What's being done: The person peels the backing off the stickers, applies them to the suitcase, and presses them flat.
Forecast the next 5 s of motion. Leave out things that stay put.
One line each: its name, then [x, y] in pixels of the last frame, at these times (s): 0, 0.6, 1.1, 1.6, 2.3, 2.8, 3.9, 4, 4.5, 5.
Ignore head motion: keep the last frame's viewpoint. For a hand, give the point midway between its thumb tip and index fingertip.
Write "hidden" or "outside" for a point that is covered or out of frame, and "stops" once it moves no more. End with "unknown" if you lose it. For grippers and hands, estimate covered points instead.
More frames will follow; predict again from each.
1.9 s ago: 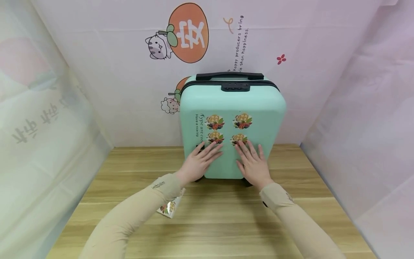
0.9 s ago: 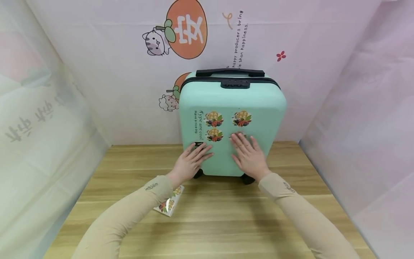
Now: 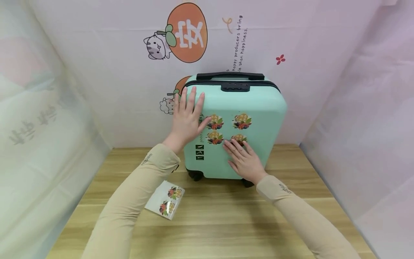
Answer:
right hand: [229, 154] [234, 149] [237, 148] [236, 152] [231, 158] [245, 151] [250, 155] [250, 155] [239, 150] [238, 154]

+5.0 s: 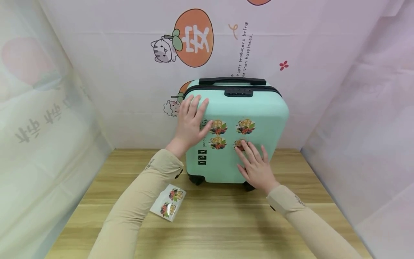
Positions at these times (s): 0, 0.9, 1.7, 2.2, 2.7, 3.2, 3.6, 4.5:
white sticker backing sheet: [168, 202] [168, 202] [167, 200] [166, 202] [166, 203] [167, 203] [165, 204] [172, 191]
colorful fruit sticker: [176, 195] [176, 195] [176, 195] [175, 197] [175, 198] [175, 199] [175, 200] [187, 186]
left hand: [214, 110] [183, 154] [164, 205] [164, 209] [164, 209] [161, 201] [155, 195] [160, 186]
right hand: [241, 157] [234, 173] [193, 208] [181, 214] [181, 216] [181, 216] [183, 216] [195, 180]

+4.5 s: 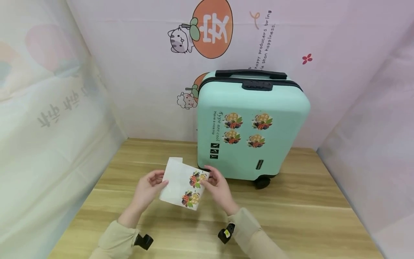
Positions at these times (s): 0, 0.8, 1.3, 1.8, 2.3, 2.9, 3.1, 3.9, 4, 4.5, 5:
white sticker backing sheet: [183, 184] [196, 183] [197, 179] [197, 177] [199, 176] [208, 178] [203, 177] [202, 183] [203, 183] [204, 183] [205, 179]
colorful fruit sticker: [198, 180] [201, 175] [202, 170] [201, 165] [205, 167] [211, 168] [207, 160] [203, 160] [203, 161] [204, 160] [207, 160]
left hand: [171, 178] [195, 167] [197, 164] [196, 160] [195, 157] [202, 167] [200, 163] [205, 166] stops
right hand: [206, 174] [209, 170] [210, 165] [210, 160] [213, 161] [217, 158] [215, 161] [208, 170] stops

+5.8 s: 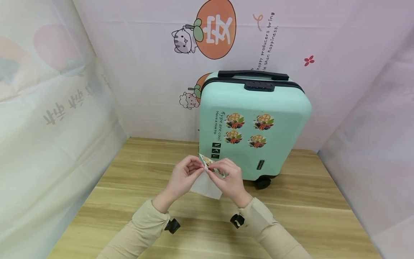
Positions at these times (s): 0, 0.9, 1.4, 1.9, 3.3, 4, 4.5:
white sticker backing sheet: [206, 181] [206, 185] [205, 179] [205, 180] [206, 176] [205, 177] [182, 185]
colorful fruit sticker: [206, 162] [205, 164] [208, 158] [206, 158] [212, 157] [213, 163] [220, 159]
left hand: [207, 167] [208, 168] [206, 162] [207, 160] [206, 160] [199, 167] [176, 172]
right hand: [211, 169] [212, 170] [212, 167] [211, 165] [217, 163] [222, 162] [231, 159]

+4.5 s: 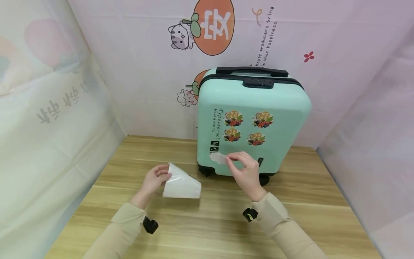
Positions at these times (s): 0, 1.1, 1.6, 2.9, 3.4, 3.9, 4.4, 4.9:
white sticker backing sheet: [180, 184] [161, 186] stops
colorful fruit sticker: [218, 158] [226, 160] [216, 171] [215, 170] [214, 156] [219, 160] [225, 160] [229, 153]
left hand: [174, 171] [163, 167] [212, 172] [213, 163] [213, 160] [216, 160] [225, 158] [227, 151]
right hand: [229, 158] [233, 159] [227, 165] [221, 169] [227, 159] [231, 161] [234, 158] [237, 152]

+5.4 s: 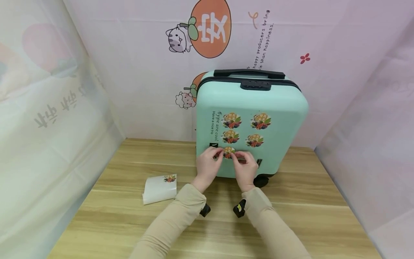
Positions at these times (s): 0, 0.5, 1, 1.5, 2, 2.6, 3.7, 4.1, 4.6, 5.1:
left hand: [228, 150] [226, 149] [225, 149] [225, 149] [216, 125] [224, 102] [223, 104] unknown
right hand: [237, 153] [236, 153] [237, 152] [237, 152] [238, 155] [229, 163] [228, 158] [221, 164] [226, 158] [227, 162]

